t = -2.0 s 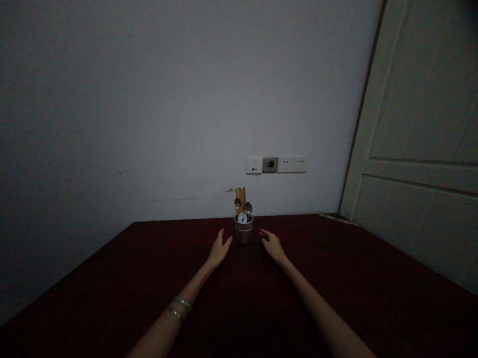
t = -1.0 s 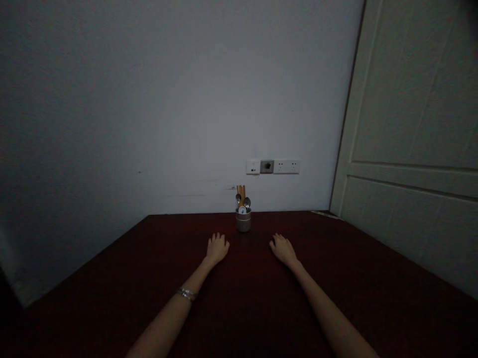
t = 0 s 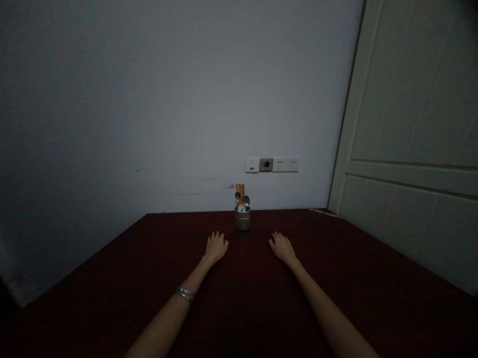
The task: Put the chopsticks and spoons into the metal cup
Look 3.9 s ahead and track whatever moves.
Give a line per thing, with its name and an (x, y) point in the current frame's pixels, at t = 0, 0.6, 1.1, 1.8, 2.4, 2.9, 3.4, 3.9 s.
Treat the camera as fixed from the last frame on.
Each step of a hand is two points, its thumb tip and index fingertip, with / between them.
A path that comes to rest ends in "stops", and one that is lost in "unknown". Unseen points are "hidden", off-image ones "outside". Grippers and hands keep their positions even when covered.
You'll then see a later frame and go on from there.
metal cup: (243, 220) (243, 220) (243, 220) (244, 220) (244, 221) (240, 218) (199, 214) (157, 230)
large metal spoon: (246, 202) (246, 202) (247, 201) (246, 202) (246, 202) (243, 199) (202, 196) (161, 209)
small metal spoon: (238, 198) (238, 198) (237, 198) (237, 197) (237, 197) (234, 194) (192, 191) (148, 205)
white ceramic spoon: (241, 209) (241, 209) (241, 209) (241, 209) (241, 209) (238, 206) (197, 204) (154, 218)
bunch of wooden chopsticks: (241, 194) (241, 194) (242, 193) (242, 193) (242, 194) (238, 191) (197, 187) (154, 201)
left hand: (226, 241)/(223, 235) (231, 226)/(218, 219) (246, 215)/(229, 206) (248, 214)/(234, 206) (248, 214)/(239, 208) (245, 212)/(236, 205) (203, 209)/(194, 202) (164, 221)/(153, 217)

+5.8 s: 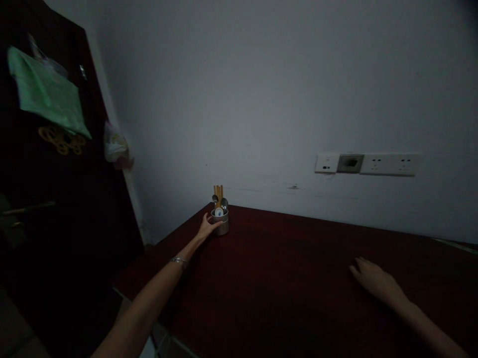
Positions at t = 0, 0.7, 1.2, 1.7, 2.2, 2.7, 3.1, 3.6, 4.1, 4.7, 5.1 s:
large metal spoon: (224, 205) (225, 204) (225, 204) (225, 204) (224, 203) (226, 200) (232, 183) (232, 177) (230, 173) (235, 174) (242, 199)
left hand: (222, 221)/(208, 212) (200, 206)/(206, 212) (200, 206)/(203, 205) (211, 204)/(213, 204) (215, 206)/(216, 209) unknown
right hand: (352, 265)/(353, 264) (270, 206)/(267, 207) (237, 199)/(235, 199) (229, 202)/(228, 203) (228, 205)/(226, 207) (229, 201)/(228, 202) (238, 184)/(236, 185) (237, 180)/(234, 182) (230, 188)/(228, 187) (230, 192)/(231, 194) (243, 215)/(243, 217)

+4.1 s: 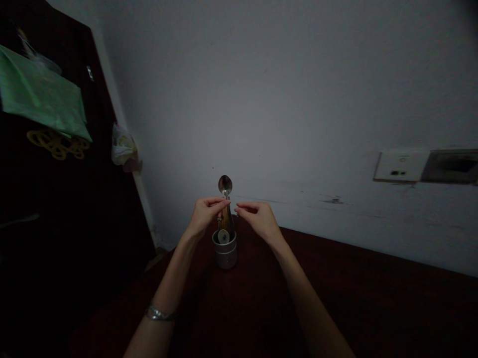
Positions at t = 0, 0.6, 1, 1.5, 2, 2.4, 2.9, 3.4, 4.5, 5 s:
large metal spoon: (227, 200) (237, 201) (254, 232) (249, 239) (244, 238) (242, 238) (243, 245) stops
small metal spoon: (219, 219) (219, 219) (219, 219) (219, 219) (219, 219) (219, 219) (217, 220) (216, 219) (191, 191) (198, 246)
left hand: (231, 202)/(231, 204) (231, 200)/(230, 198) (205, 205)/(198, 199) (217, 230)/(221, 222) (223, 227)/(221, 230) (223, 227)/(220, 232) (222, 227)/(221, 232) (222, 227)/(221, 233) (195, 185)/(195, 187) (214, 237)/(210, 241)
right hand: (235, 209)/(233, 205) (237, 213)/(239, 213) (258, 238)/(258, 241) (257, 245)/(256, 246) (259, 245)/(259, 244) (259, 243)/(259, 241) (260, 241)/(258, 228) (220, 242)/(224, 226) stops

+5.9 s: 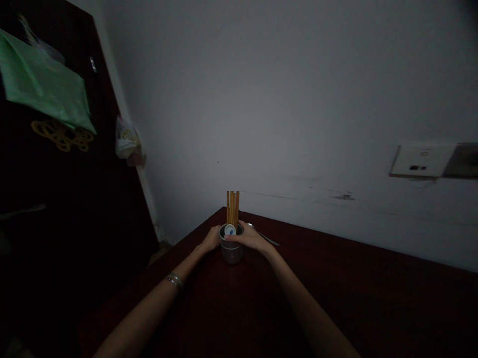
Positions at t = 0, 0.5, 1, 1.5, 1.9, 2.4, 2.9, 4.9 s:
white ceramic spoon: (230, 231) (230, 231) (230, 231) (230, 231) (231, 232) (237, 208) (262, 195) (274, 225)
left hand: (230, 237)/(232, 235) (220, 214)/(224, 216) (231, 218)/(235, 222) (231, 222)/(233, 225) (231, 221)/(234, 225) (233, 219)/(233, 226) (219, 207)/(222, 209) (223, 199)/(220, 197)
right hand: (226, 238)/(229, 223) (228, 237)/(230, 219) (234, 229)/(237, 212) (231, 227)/(229, 225) (232, 227)/(232, 227) (248, 199)/(246, 198) (274, 183)/(272, 181) (278, 232)/(282, 236)

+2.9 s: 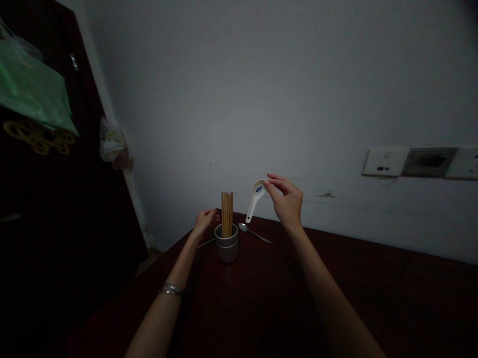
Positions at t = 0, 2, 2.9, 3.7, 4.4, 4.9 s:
white ceramic spoon: (257, 195) (266, 224) stops
wooden chopstick: hidden hidden hidden (218, 206) (214, 187) (237, 219)
wooden chopstick: hidden hidden hidden (220, 206) (218, 186) (242, 222)
left hand: (215, 209)/(217, 211) (219, 201)/(215, 199) (230, 217)/(232, 220) (225, 203)/(225, 205) (219, 181)/(223, 179) (245, 199)/(250, 197)
right hand: (268, 184)/(265, 182) (270, 231)/(274, 234) (272, 227)/(276, 234) (280, 213)/(280, 219) (245, 193)/(239, 194) (237, 223)/(238, 223)

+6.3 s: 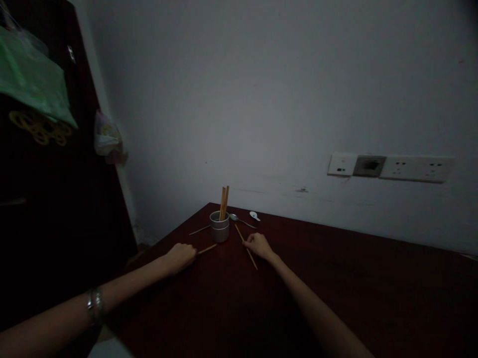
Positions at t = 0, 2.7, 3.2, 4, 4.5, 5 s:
wooden chopstick: (187, 258) (184, 269) stops
wooden chopstick: hidden hidden (211, 171) (253, 207) (210, 178) (190, 215)
wooden chopstick: hidden hidden (214, 171) (250, 207) (267, 230) (264, 246)
right hand: (244, 243)/(248, 246) (250, 242)/(250, 249) (250, 239)/(249, 245) (250, 207)/(249, 206) (263, 227)/(263, 230) (261, 245)/(262, 247)

